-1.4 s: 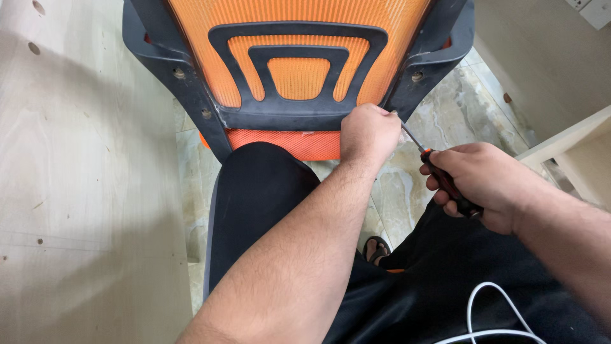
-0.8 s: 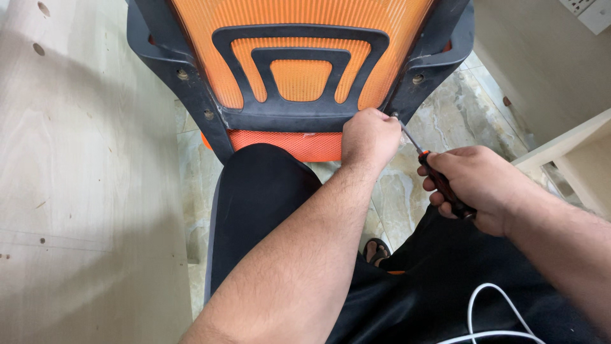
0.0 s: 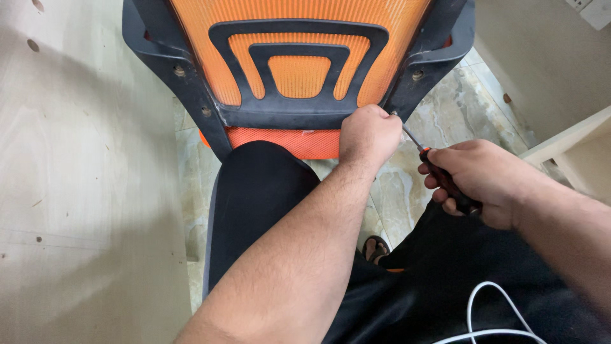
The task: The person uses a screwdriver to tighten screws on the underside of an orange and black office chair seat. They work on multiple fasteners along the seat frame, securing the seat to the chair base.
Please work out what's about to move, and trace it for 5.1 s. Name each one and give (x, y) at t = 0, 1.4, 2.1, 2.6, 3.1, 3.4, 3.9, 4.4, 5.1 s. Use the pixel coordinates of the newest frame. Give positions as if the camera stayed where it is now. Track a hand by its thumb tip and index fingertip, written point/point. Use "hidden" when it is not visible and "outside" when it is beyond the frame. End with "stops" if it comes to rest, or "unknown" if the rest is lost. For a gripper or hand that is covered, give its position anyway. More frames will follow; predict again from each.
black and red screwdriver: (436, 169) (420, 165) (423, 160) (427, 150) (431, 155) (428, 149) (428, 153) (431, 146) (420, 155)
left hand: (393, 120)/(390, 123) (385, 115)/(374, 103) (387, 140)/(368, 134) (380, 130)/(364, 118) (383, 123)/(366, 116) (383, 123)/(372, 119) (380, 113)/(382, 116) (378, 128)/(382, 123) (375, 108)/(378, 124)
right hand: (429, 153)/(424, 173) (417, 149)/(409, 168) (417, 153)/(417, 164) (428, 169)/(436, 155) (427, 160)/(423, 162) (431, 160)/(429, 177) (431, 168)/(431, 166) (435, 158)/(443, 164) (414, 166)/(413, 175)

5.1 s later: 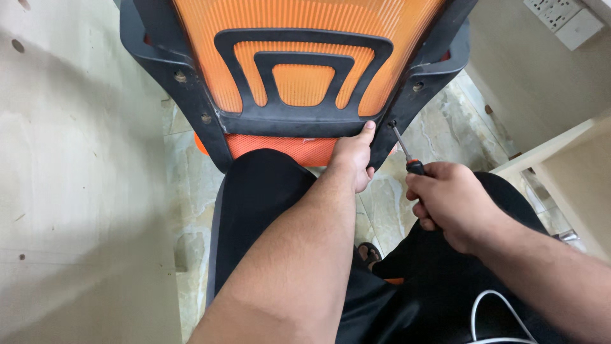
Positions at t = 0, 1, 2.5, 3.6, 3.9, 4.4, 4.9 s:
left hand: (371, 120)/(373, 135) (369, 110)/(378, 130) (367, 107)/(372, 112) (388, 122)/(386, 122) (389, 123)/(384, 124) (382, 115)/(373, 125) (381, 113)/(375, 126)
right hand: (410, 179)/(408, 188) (426, 162)/(418, 174) (420, 169)/(412, 182) (423, 170)/(419, 176) (417, 176)/(419, 182) (421, 173)/(419, 182) (427, 160)/(412, 174)

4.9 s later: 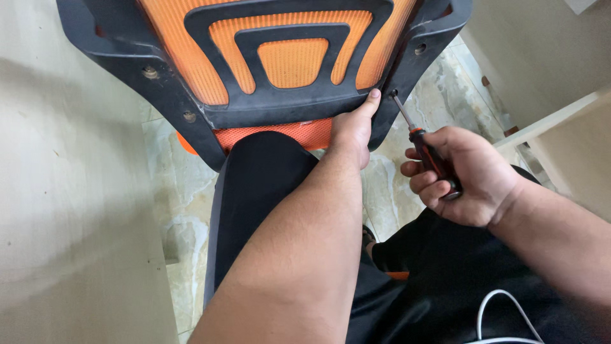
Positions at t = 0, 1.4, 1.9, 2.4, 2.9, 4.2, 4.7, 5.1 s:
black and red screwdriver: (424, 146) (423, 146) (415, 147) (415, 149) (416, 152) (420, 151) (416, 144) (436, 115)
small dark screw: (393, 94) (388, 96) (382, 96) (382, 98) (384, 105) (384, 98) (389, 95) (399, 103)
left hand: (376, 90)/(370, 105) (367, 87)/(368, 88) (357, 95)/(340, 120) (371, 108)/(378, 88) (378, 107)/(380, 99) (380, 102)/(377, 96) (385, 101)/(371, 97) (417, 122)/(403, 122)
right hand: (429, 138)/(413, 154) (425, 152)/(421, 155) (418, 156)/(416, 160) (417, 157)/(414, 158) (417, 162)/(414, 162) (421, 163)/(419, 162) (418, 155)/(416, 152) (418, 129)/(419, 125)

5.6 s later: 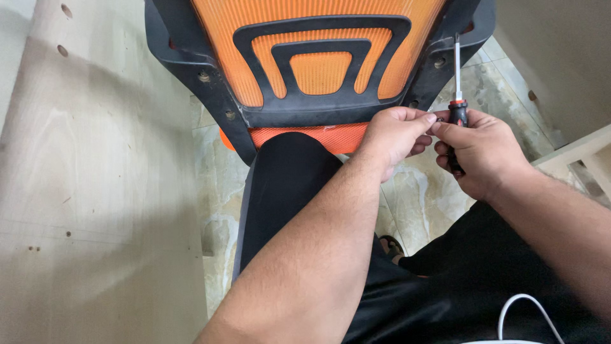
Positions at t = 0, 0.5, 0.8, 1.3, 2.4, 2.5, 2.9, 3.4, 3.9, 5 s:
black and red screwdriver: (458, 111) (457, 110) (454, 110) (453, 104) (460, 90) (461, 89) (463, 90) (463, 92) stops
orange and black office chair: (320, 73) (320, 73) (320, 73) (320, 70) (312, 59) (312, 56) (315, 53) (310, 60) (307, 67) (306, 59)
small dark screw: (437, 119) (426, 123) (420, 126) (418, 120) (419, 111) stops
left hand: (433, 116)/(433, 121) (403, 125)/(391, 121) (401, 130)/(394, 125) (398, 123)/(387, 128) (407, 126)/(377, 123) (407, 125)/(375, 122) (410, 123)/(375, 122) (409, 119)/(368, 119) (406, 122)/(379, 121) (409, 119)/(368, 118)
right hand: (433, 125)/(435, 123) (435, 127)/(435, 120) (430, 126)/(432, 121) (426, 120)/(424, 119) (427, 101)/(425, 110) (429, 101)/(426, 110) stops

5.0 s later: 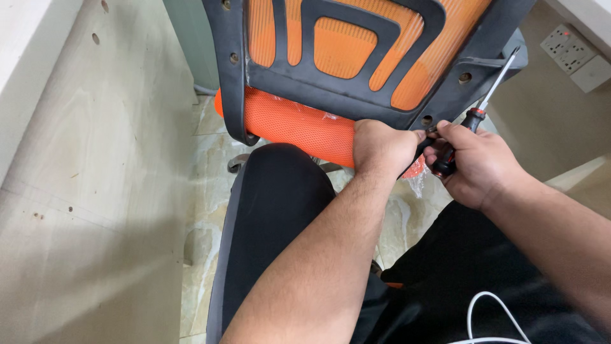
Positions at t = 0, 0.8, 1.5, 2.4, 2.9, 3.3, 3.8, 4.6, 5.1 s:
black and red screwdriver: (474, 118) (479, 117) (480, 114) (504, 108) (510, 105) (510, 107) (510, 113) (501, 136) (492, 151)
orange and black office chair: (344, 53) (352, 57) (359, 36) (389, 42) (389, 46) (389, 45) (387, 48) (379, 58) (378, 71)
small dark screw: (432, 131) (437, 128) (438, 124) (460, 118) (468, 114) (469, 120) (471, 127) (462, 151) (454, 164)
left hand: (423, 133)/(381, 130) (425, 131)/(407, 127) (433, 111)/(398, 124) (454, 117)/(423, 121) (453, 115)/(398, 111) (462, 116)/(415, 119) (462, 125)/(404, 126) (454, 148)/(401, 145) (447, 163)/(397, 158)
right hand: (443, 123)/(437, 132) (449, 120)/(441, 131) (447, 116)/(439, 131) (473, 110)/(460, 126) (482, 106)/(469, 117) (481, 112)/(468, 124) (481, 119)/(471, 129) (472, 143)/(462, 149) (463, 156)/(453, 165)

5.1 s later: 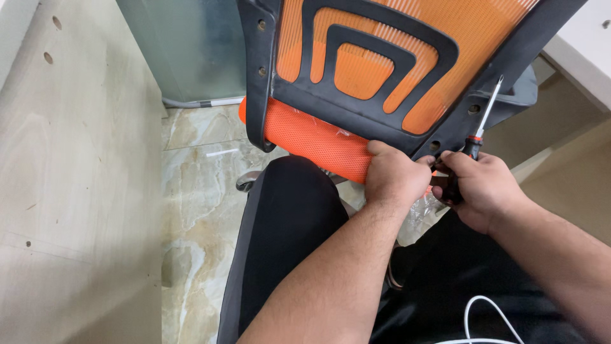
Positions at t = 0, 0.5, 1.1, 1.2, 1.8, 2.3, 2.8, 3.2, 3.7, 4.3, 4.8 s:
black and red screwdriver: (472, 147) (461, 161) (446, 171) (445, 172) (457, 168) (453, 163) (444, 152) (448, 153) (448, 153) (439, 158) (436, 156)
orange and black office chair: (363, 73) (357, 88) (342, 104) (339, 108) (351, 114) (346, 111) (335, 110) stops
small dark screw: (437, 161) (430, 171) (417, 183) (415, 185) (425, 179) (420, 173) (413, 164) (416, 165) (415, 165) (411, 165) (408, 163)
left hand: (432, 160)/(385, 157) (423, 170)/(383, 166) (405, 176)/(362, 169) (403, 177)/(360, 173) (351, 143)/(337, 146) (348, 141)/(334, 145) (344, 141)/(327, 144) (373, 142)/(357, 145) (368, 146)/(347, 150) (373, 149)/(368, 150) (387, 156)/(390, 159)
right hand: (446, 152)/(437, 161) (437, 165)/(433, 169) (422, 176)/(418, 182) (421, 177)/(417, 185) (431, 172)/(429, 184) (426, 170)/(422, 178) (420, 158)/(416, 167) (423, 160)/(417, 165) (422, 158)/(417, 164) (414, 165)/(415, 165) (414, 173)/(418, 165)

